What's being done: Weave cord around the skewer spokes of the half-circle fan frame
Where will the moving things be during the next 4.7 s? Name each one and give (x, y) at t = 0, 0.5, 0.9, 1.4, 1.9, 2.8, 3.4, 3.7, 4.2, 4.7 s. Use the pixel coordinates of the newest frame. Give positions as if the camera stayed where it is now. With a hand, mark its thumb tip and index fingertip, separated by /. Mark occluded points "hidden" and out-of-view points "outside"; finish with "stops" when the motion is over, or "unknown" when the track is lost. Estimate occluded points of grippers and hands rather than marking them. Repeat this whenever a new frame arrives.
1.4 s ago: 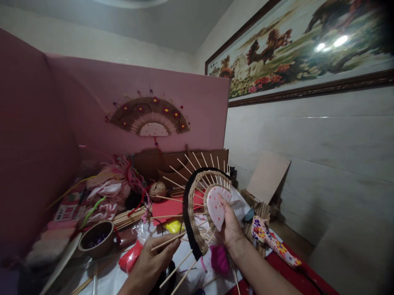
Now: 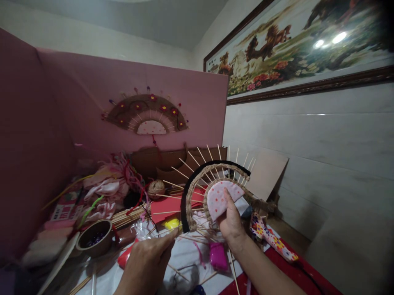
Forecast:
black weaving cord: (178, 229) (174, 228) (169, 227) (183, 232) (176, 229) (160, 225) (162, 224) (175, 231) stops
left hand: (169, 244)/(180, 234) (171, 242)/(176, 232) (164, 234)/(169, 230) (175, 244)/(183, 237) (172, 240)/(178, 232) (156, 229)/(158, 228) (160, 229)/(161, 227) (174, 240)/(178, 238) (175, 241)/(178, 244) (172, 239)/(176, 238)
right hand: (223, 191)/(222, 188) (227, 190)/(224, 189) (227, 191)/(223, 190) (224, 191)/(221, 190) (225, 191)/(221, 190) (222, 192)/(220, 190) (222, 194)/(219, 193) (219, 195)/(215, 194) (217, 197)/(214, 196) (220, 195)/(215, 195)

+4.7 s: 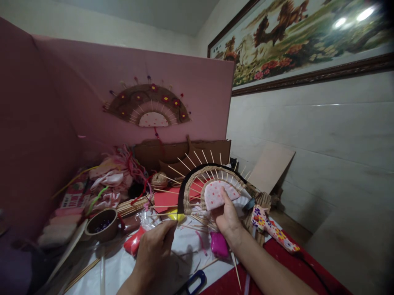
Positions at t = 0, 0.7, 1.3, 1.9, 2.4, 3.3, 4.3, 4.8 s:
black weaving cord: (176, 221) (167, 215) (156, 215) (158, 214) (169, 216) (158, 211) (178, 225) (169, 218)
left hand: (174, 228)/(178, 226) (167, 220)/(169, 217) (156, 219)/(156, 219) (153, 219)/(158, 215) (164, 224)/(168, 221) (156, 216)/(158, 213) (179, 232)/(182, 239) (171, 218)/(168, 222)

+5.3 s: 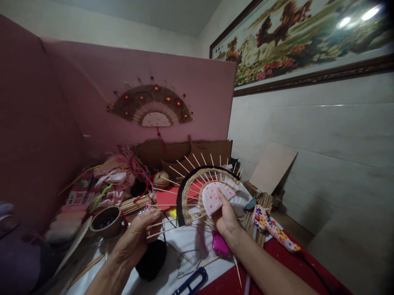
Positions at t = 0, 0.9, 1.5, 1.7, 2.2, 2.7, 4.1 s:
black weaving cord: (163, 212) (163, 216) (175, 221) (174, 220) (172, 218) (176, 220) (174, 216)
left hand: (161, 212)/(160, 218) (163, 218)/(163, 218) (178, 221)/(175, 228) (177, 221)/(173, 228) (174, 219)/(172, 222) (178, 223)/(178, 222) (177, 220)/(177, 218)

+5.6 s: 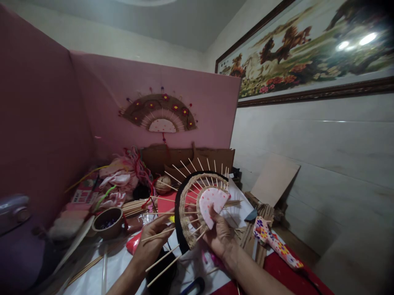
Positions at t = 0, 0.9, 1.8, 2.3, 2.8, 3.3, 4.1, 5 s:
half-circle skewer fan frame: (199, 205) (202, 204) (200, 205) (202, 200) (204, 197) (204, 197) (204, 200) (204, 201)
black weaving cord: (171, 218) (168, 220) (156, 217) (163, 218) (174, 207) (157, 195) (153, 194) (163, 213)
left hand: (177, 225)/(178, 212) (169, 222)/(172, 222) (157, 211)/(151, 224) (167, 212)/(155, 220) (177, 206)/(175, 211) (156, 192)/(156, 196) (151, 194)/(149, 195) (167, 214)/(167, 216)

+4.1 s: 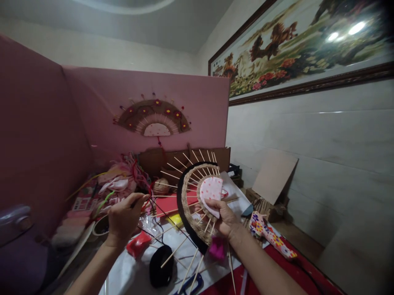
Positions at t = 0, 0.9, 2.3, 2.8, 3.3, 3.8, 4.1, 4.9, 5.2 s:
half-circle skewer fan frame: (199, 199) (199, 200) (225, 185) (225, 186) (224, 187) (222, 186) (217, 188) (203, 197) (199, 200)
black yarn ball: (162, 266) (162, 266) (162, 266) (140, 256) (137, 253) stops
black weaving cord: (150, 197) (161, 215) (116, 203) (89, 179) (113, 190) (132, 228) (181, 198) (176, 204) (173, 204)
left hand: (147, 197)/(145, 198) (164, 215)/(165, 217) (119, 196)/(120, 192) (93, 182)/(87, 172) (121, 182)/(122, 179) (127, 192)/(129, 188) (185, 197)/(185, 183) (179, 201)/(181, 190) (176, 202)/(178, 203)
right hand: (206, 203)/(201, 201) (206, 203)/(202, 202) (227, 189)/(227, 184) (227, 189)/(228, 183) (225, 190)/(226, 184) (224, 189)/(224, 185) (219, 192)/(219, 188) (206, 200)/(204, 198) (203, 203)/(201, 202)

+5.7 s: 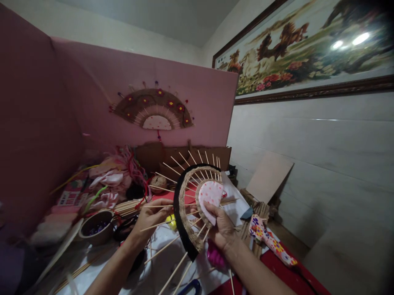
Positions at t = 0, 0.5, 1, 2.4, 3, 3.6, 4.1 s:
half-circle skewer fan frame: (198, 202) (196, 203) (195, 205) (194, 208) (192, 208) (189, 212) (187, 213)
black weaving cord: (171, 206) (160, 203) (152, 198) (147, 197) (155, 205) (139, 195) (150, 196)
left hand: (175, 207)/(177, 205) (165, 206)/(163, 207) (152, 202)/(154, 192) (147, 201)/(147, 199) (160, 207)/(159, 206) (140, 197)/(139, 197) (147, 197)/(149, 197)
right hand: (203, 204)/(200, 204) (202, 207)/(198, 207) (202, 209)/(198, 209) (203, 211)/(197, 215) (204, 212)/(195, 216) (201, 219)/(193, 222) (199, 221)/(192, 225)

